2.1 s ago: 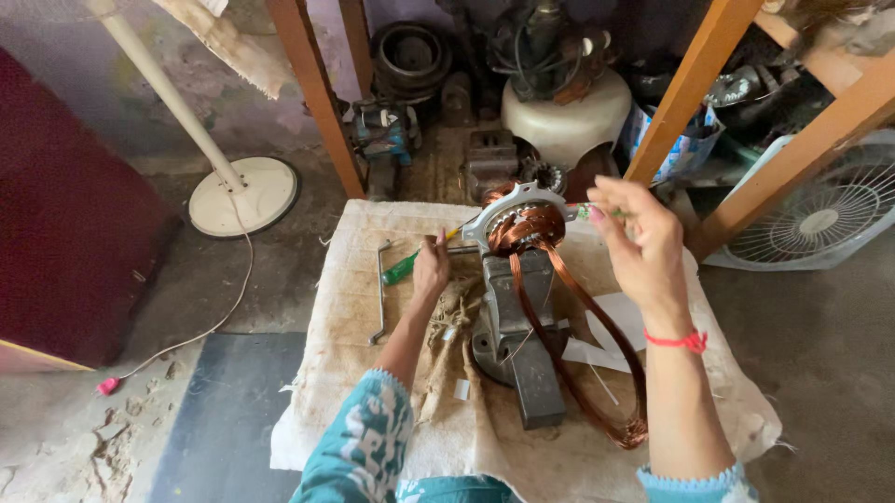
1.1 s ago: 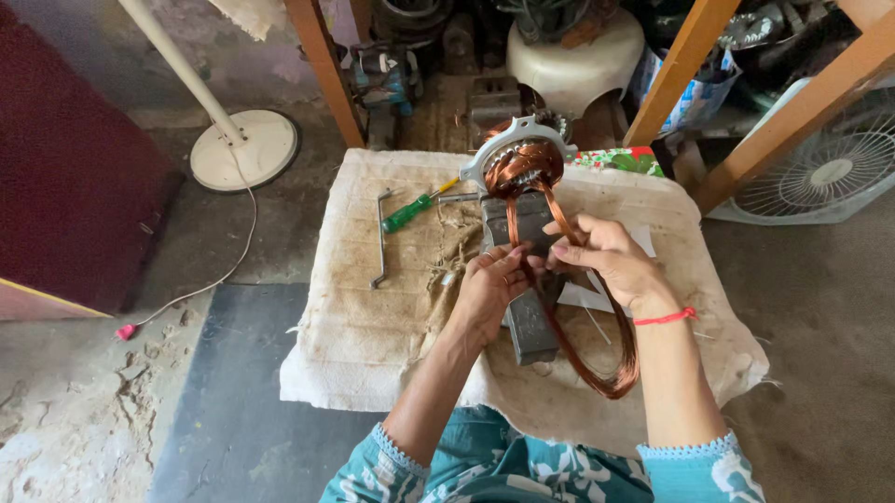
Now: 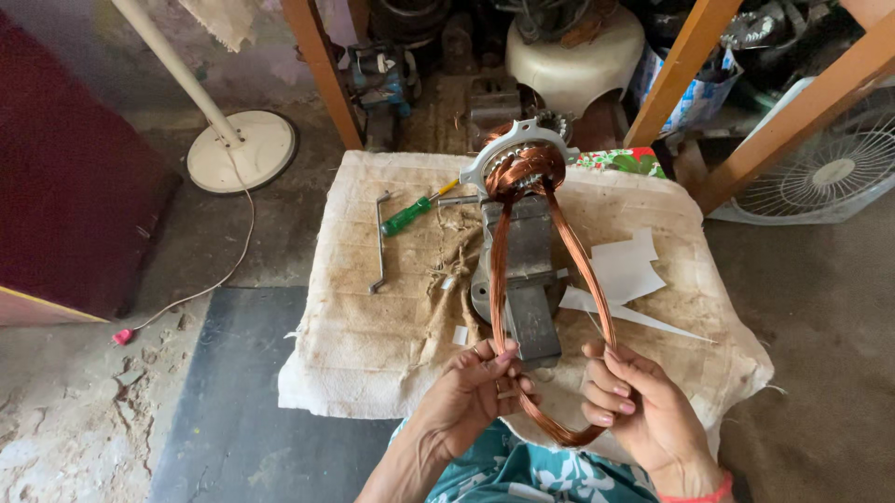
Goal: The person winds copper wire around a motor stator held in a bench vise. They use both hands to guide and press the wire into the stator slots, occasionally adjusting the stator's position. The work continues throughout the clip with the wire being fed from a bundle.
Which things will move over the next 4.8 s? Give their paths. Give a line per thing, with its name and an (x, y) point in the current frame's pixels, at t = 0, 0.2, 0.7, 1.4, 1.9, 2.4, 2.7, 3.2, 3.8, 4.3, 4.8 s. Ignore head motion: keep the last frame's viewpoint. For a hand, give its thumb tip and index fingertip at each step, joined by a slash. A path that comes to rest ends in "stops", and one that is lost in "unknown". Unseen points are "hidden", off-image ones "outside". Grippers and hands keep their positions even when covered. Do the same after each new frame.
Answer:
copper wire coil bundle: (598, 307) (595, 293) (595, 299) (630, 258) (597, 298) (592, 291) (594, 291) (597, 294) (589, 332) (596, 298) (614, 293)
left hand: (503, 351)/(515, 351) (513, 357)/(523, 341) (553, 244)/(588, 197) (575, 261)/(556, 247) (567, 282)/(573, 264) (566, 279)/(568, 263) (566, 277)/(567, 263) (560, 276)/(568, 259) (562, 278)/(571, 261) (562, 273)/(573, 253) (573, 248)/(564, 255)
right hand: (614, 351)/(588, 351) (611, 351)/(585, 354) (603, 356)/(585, 357) (706, 280)/(681, 272) (586, 79)/(544, 98) (593, 81)/(539, 105) (585, 84)/(533, 111) (574, 174)/(571, 171) (511, 186)/(519, 193) (559, 189)/(546, 172) (560, 252)/(556, 229)

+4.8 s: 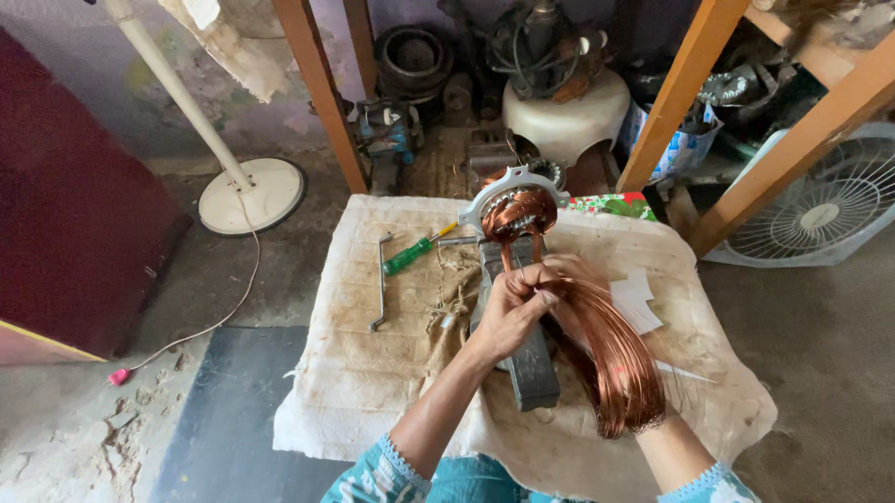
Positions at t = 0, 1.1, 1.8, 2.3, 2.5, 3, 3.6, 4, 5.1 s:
copper wire coil bundle: (601, 335) (558, 289) (575, 319) (570, 295) (578, 273) (590, 284) (558, 251) (618, 279) (627, 287)
left hand: (563, 293)/(555, 300) (494, 275)/(495, 286) (524, 299)/(512, 317) (513, 281)/(514, 294) (515, 274)/(518, 293) (562, 304)/(536, 284) (677, 251)/(660, 242) (659, 251)/(643, 229) (615, 284)/(637, 248)
right hand: (553, 298)/(548, 276) (564, 276)/(549, 265) (554, 338)/(551, 349) (499, 296)/(514, 247) (500, 291)/(504, 268) (514, 277)/(520, 267) (501, 270)/(510, 270) (503, 284)/(509, 267) (498, 261)/(507, 260)

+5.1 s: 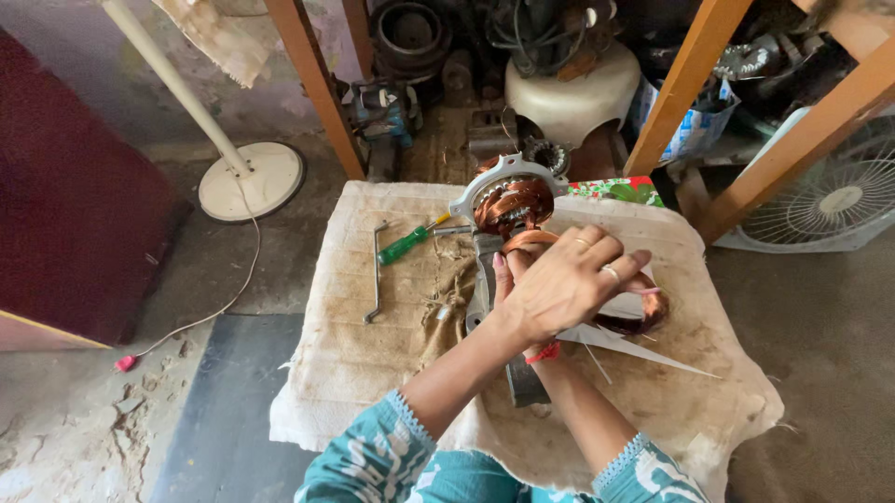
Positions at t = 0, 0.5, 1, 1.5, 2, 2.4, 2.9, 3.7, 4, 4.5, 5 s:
copper wire coil bundle: (632, 286) (596, 243) (608, 252) (619, 242) (534, 251) (535, 243) (536, 241) (530, 250) (523, 257) (594, 288) (566, 262)
left hand: (619, 284)/(645, 246) (450, 193)/(434, 162) (525, 264)/(518, 226) (527, 233)/(532, 234) (522, 227)/(533, 239) (493, 218)/(507, 243) (509, 231)/(527, 250) (501, 215)/(520, 226) (492, 241)/(513, 244) (506, 228)/(517, 237) (502, 228)/(513, 236)
right hand: (497, 255)/(506, 254) (495, 256)/(502, 268) (507, 264)/(505, 265) (487, 276)/(506, 236) (553, 253)/(550, 224) (560, 236)/(561, 231) (551, 230)/(557, 240) (547, 240)/(540, 209) (550, 225)/(551, 217) (532, 230)/(533, 215) (527, 286)/(534, 257)

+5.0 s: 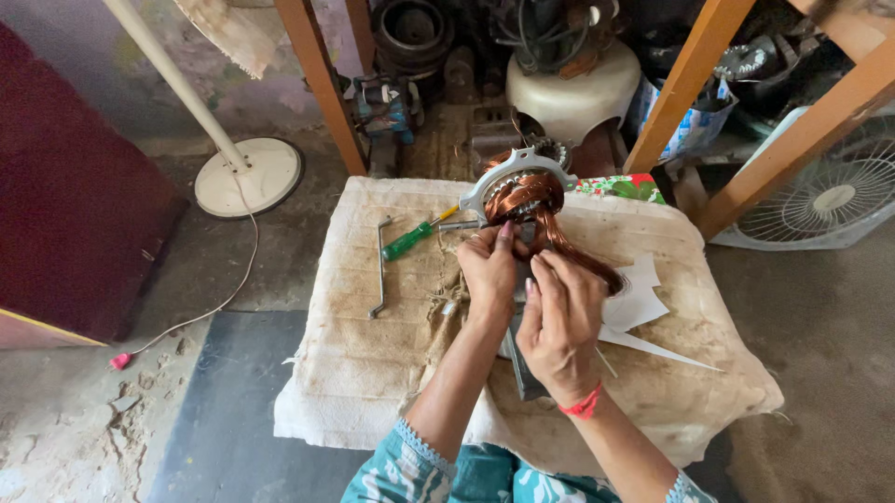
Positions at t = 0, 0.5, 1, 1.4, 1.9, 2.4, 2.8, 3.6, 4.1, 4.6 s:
left hand: (508, 224)/(519, 231) (509, 222)/(520, 229) (512, 224)/(519, 229) (514, 224)/(521, 231) (441, 206)/(445, 203) (485, 159)/(501, 154) (493, 162)/(509, 154) (476, 148)/(500, 154) (469, 254)/(457, 239) (496, 276)/(501, 221)
right hand: (537, 279)/(544, 250) (526, 270)/(541, 228) (527, 261)/(528, 245) (523, 252)/(520, 244) (522, 235)/(521, 240) (517, 230)/(517, 242) (514, 239)/(517, 228) (513, 230)/(520, 240) (511, 231)/(516, 242) (512, 236)/(513, 244)

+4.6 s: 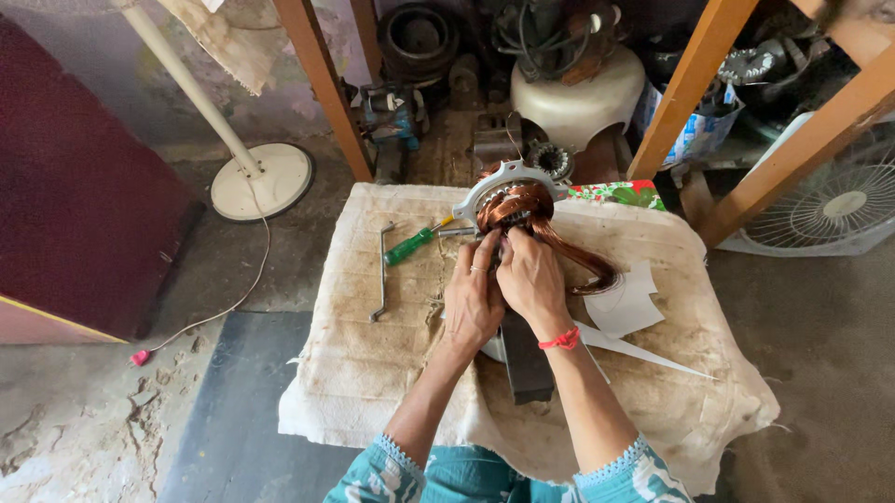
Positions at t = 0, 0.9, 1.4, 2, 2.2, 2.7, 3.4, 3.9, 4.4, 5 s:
left hand: (489, 279)/(493, 226) (501, 286)/(492, 231) (501, 275)/(499, 222) (497, 263)/(503, 225) (493, 263)/(502, 225) (496, 272)/(495, 229) (518, 274)/(493, 220) (514, 270)/(489, 223) (504, 274)/(493, 225) (503, 267)/(492, 221)
right hand: (505, 240)/(506, 247) (509, 230)/(517, 244) (511, 237)/(512, 245) (512, 244)/(513, 246) (510, 241)/(515, 249) (506, 228)/(509, 228) (509, 228)/(511, 232) (506, 228)/(506, 228) (507, 227)/(510, 227) (510, 239)/(513, 222)

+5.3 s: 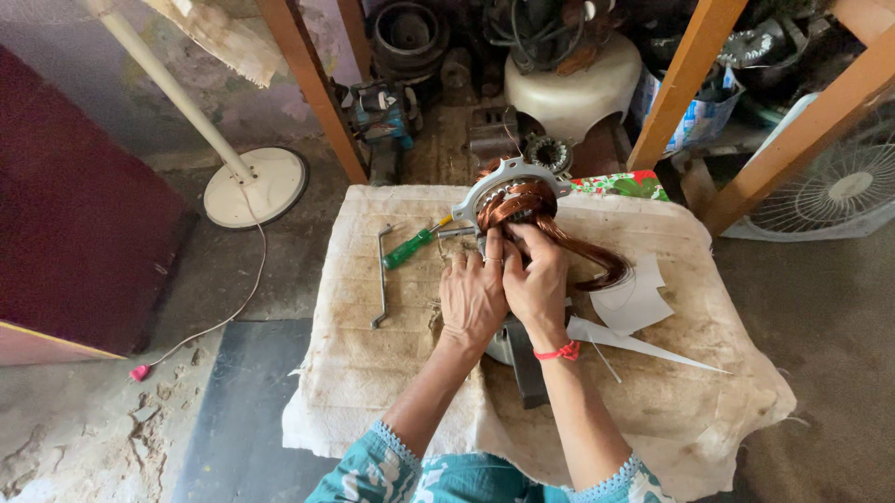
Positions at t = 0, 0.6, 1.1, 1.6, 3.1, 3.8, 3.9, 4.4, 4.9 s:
left hand: (503, 267)/(489, 226) (506, 281)/(492, 226) (502, 280)/(486, 226) (500, 275)/(489, 224) (483, 171)/(501, 160) (496, 178)/(522, 167) (497, 177)/(521, 169) (493, 181)/(513, 168) (489, 157)/(513, 152)
right hand: (511, 244)/(510, 224) (506, 241)/(506, 228) (506, 238)/(499, 230) (510, 236)/(502, 232) (500, 231)/(492, 230) (503, 229)/(494, 221) (504, 228)/(497, 217) (505, 228)/(496, 226) (498, 229)/(492, 235)

